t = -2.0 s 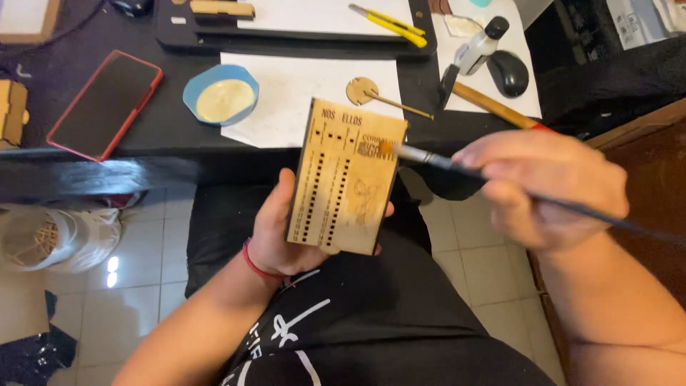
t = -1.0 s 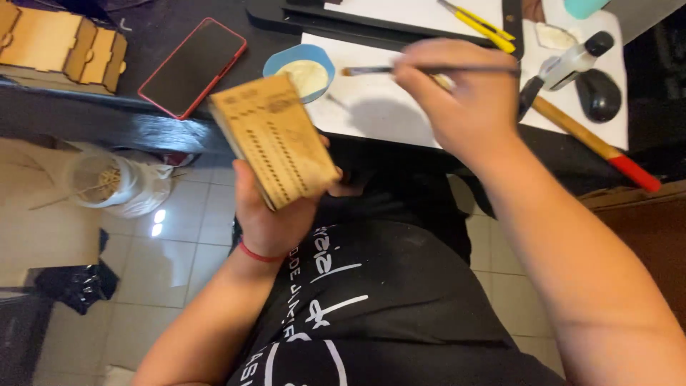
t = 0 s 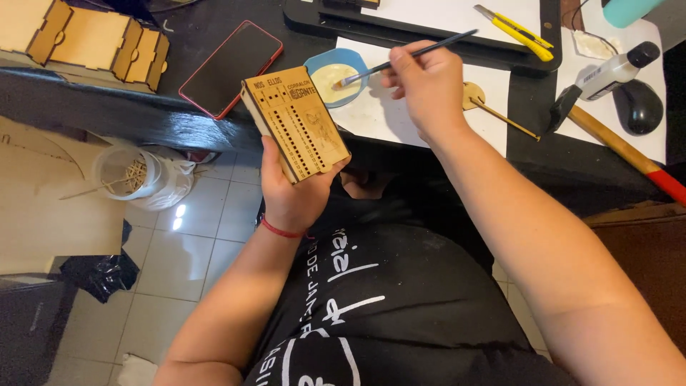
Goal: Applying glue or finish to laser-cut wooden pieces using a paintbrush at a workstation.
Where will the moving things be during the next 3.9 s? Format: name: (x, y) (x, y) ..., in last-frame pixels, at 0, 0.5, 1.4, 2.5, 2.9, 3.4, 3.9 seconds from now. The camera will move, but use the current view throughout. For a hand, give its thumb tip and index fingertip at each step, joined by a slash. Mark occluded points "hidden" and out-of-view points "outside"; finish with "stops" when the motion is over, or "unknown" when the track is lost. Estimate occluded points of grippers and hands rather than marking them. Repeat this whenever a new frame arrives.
engraved wooden scoreboard box: (297, 123) (336, 132) (364, 128) (378, 129) (384, 129) stops
black-handled paintbrush: (404, 58) (454, 52) (518, 251) (549, 202) (545, 165) (543, 200) (565, 205)
left hand: (266, 139)/(297, 108) (291, 137)/(350, 113) (309, 139)/(391, 106) (314, 139)/(404, 105) (320, 139)/(410, 107) (323, 139)/(420, 115) (320, 139)/(418, 111)
right hand: (395, 52)/(392, 58) (468, 33)/(453, 50) (484, 254)/(492, 240) (518, 214)/(513, 194) (522, 168)/(520, 151) (511, 211)/(499, 196) (544, 215)/(528, 205)

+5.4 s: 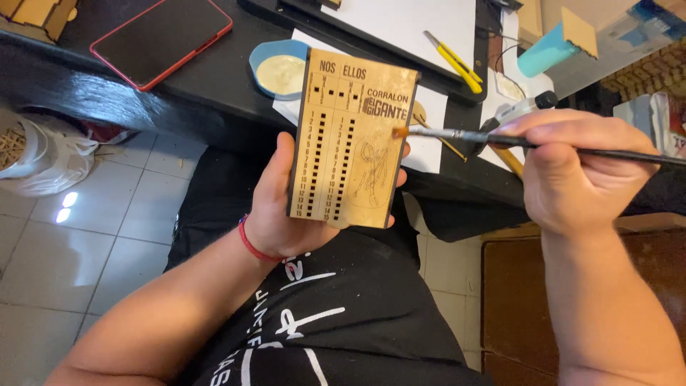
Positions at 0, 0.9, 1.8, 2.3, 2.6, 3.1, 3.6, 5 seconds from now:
engraved wooden scoreboard box: (352, 138) (354, 135) (359, 131) (362, 132) (368, 141) (367, 150) (370, 147) (205, 100)
black-handled paintbrush: (536, 144) (535, 179) (501, 236) (502, 209) (522, 151) (524, 237) (534, 199) (435, 65)
left hand: (285, 134)/(385, 125) (287, 131)/(389, 117) (290, 133)/(382, 115) (297, 135)/(386, 117) (304, 140)/(390, 126) (300, 139)/(396, 139) (303, 140)/(392, 134) (152, 122)/(222, 76)
right hand: (545, 149)/(537, 134) (531, 179)/(530, 177) (478, 242)/(470, 225) (496, 213)/(489, 203) (526, 157)/(523, 142) (510, 230)/(498, 242) (540, 206)/(540, 199) (409, 53)/(395, 58)

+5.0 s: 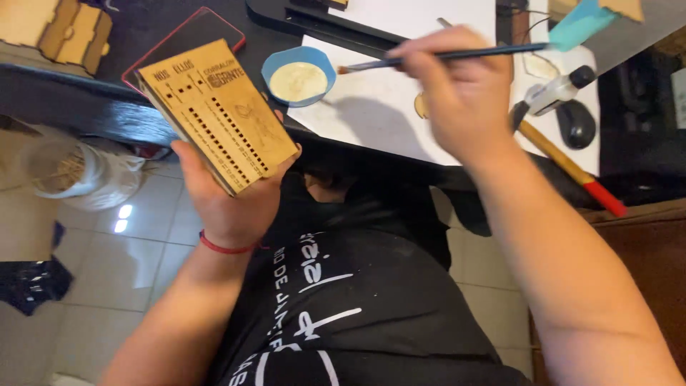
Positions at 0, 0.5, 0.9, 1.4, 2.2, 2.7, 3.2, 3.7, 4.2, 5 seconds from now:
engraved wooden scoreboard box: (220, 116) (243, 112) (252, 114) (261, 116) (259, 121) (310, 131) (323, 132) (322, 124) (324, 117) (328, 123)
black-handled paintbrush: (439, 57) (355, 71) (384, 57) (390, 50) (393, 58) (439, 95) (417, 141) (406, 209) (420, 238) (447, 214)
left hand: (173, 141)/(234, 91) (205, 127)/(252, 90) (211, 129)/(256, 95) (217, 133)/(267, 96) (219, 135)/(256, 100) (251, 135)/(327, 109) (267, 133)/(338, 111) (264, 129)/(344, 110) (264, 123)/(343, 100) (264, 127)/(353, 104)
right hand: (411, 47)/(397, 54) (337, 69)/(334, 71) (384, 44)/(378, 52) (379, 40)/(382, 46) (396, 44)/(388, 55) (443, 78)/(431, 89) (402, 135)/(400, 127) (380, 207)/(380, 197) (388, 237)/(391, 227) (409, 217)/(404, 214)

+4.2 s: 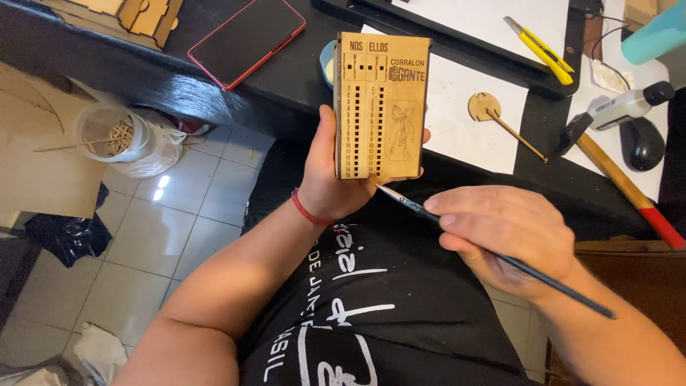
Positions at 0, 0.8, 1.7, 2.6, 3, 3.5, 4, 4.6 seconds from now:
engraved wooden scoreboard box: (382, 107) (387, 114) (403, 120) (415, 124) (418, 133) (420, 131) (423, 141) (425, 142)
black-handled paintbrush: (477, 241) (509, 220) (565, 175) (566, 190) (563, 155) (548, 179) (604, 124) (581, 171)
left hand: (323, 108)/(402, 93) (324, 112)/(413, 97) (343, 114)/(426, 106) (351, 116)/(441, 108) (356, 121)/(442, 119) (358, 123)/(440, 116) (362, 128)/(448, 130) (364, 130)/(445, 126)
right hand: (443, 236)/(446, 227) (466, 219)/(461, 214) (530, 171)/(524, 172) (559, 194)/(545, 195) (551, 156)/(546, 164) (533, 181)/(525, 180) (573, 128)/(572, 117) (556, 172)/(542, 166)

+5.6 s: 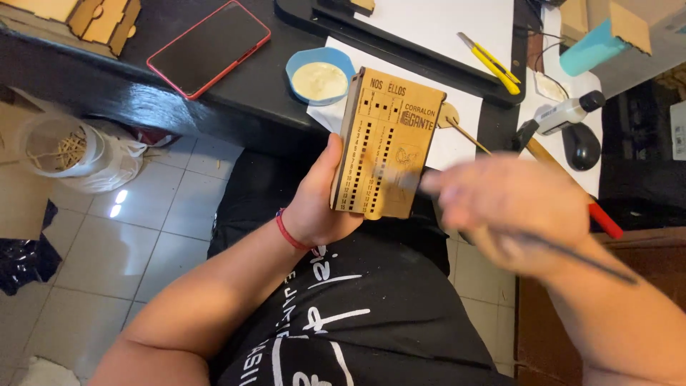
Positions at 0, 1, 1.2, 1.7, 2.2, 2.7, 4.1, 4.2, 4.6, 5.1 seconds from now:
engraved wooden scoreboard box: (388, 144) (386, 148) (331, 122) (271, 108) (276, 112) (328, 117) (301, 119) (319, 121) (353, 129) (358, 131)
black-handled paintbrush: (493, 220) (510, 147) (544, 89) (381, 75) (418, 55) (441, 48) (429, 67) (444, 77) (441, 139) (441, 174)
left hand: (335, 136)/(400, 133) (333, 138)/(407, 145) (274, 120)/(351, 103) (232, 121)/(279, 87) (235, 121)/(282, 93) (279, 117)/(340, 104) (253, 123)/(309, 103) (267, 116)/(322, 110) (297, 126)/(369, 114) (303, 129)/(368, 121)
right hand: (485, 222)/(455, 220) (472, 145)/(470, 140) (560, 87)/(555, 77) (363, 73)/(366, 72) (415, 45)/(412, 50) (463, 33)/(446, 46) (443, 54)/(428, 64) (463, 66)/(450, 73) (427, 132)/(425, 123) (416, 167)/(415, 157)

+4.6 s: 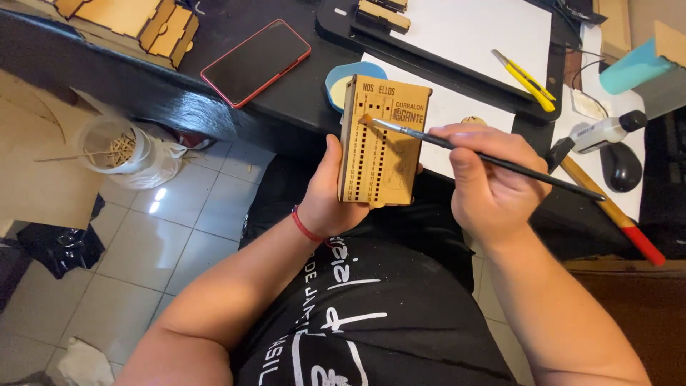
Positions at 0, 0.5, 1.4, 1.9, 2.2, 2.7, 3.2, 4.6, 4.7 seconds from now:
engraved wooden scoreboard box: (385, 140) (389, 143) (397, 148) (402, 148) (404, 143) (403, 142) (407, 143) (420, 162) (422, 165)
black-handled paintbrush: (472, 154) (471, 188) (462, 227) (466, 245) (476, 242) (505, 248) (519, 228) (528, 215) (530, 201)
left hand: (333, 137)/(401, 127) (338, 140)/(399, 134) (343, 141)/(411, 145) (348, 140)/(421, 139) (348, 139)/(418, 136) (347, 137)/(421, 133) (350, 140)/(425, 134) (365, 146)/(436, 143) (369, 151)/(439, 154)
right hand: (459, 147)/(457, 138) (446, 180)/(446, 170) (431, 220)/(427, 212) (426, 243)/(422, 232) (444, 236)/(435, 233) (472, 240)/(466, 236) (487, 225)/(483, 229) (495, 204)/(481, 216) (500, 200)/(492, 205)

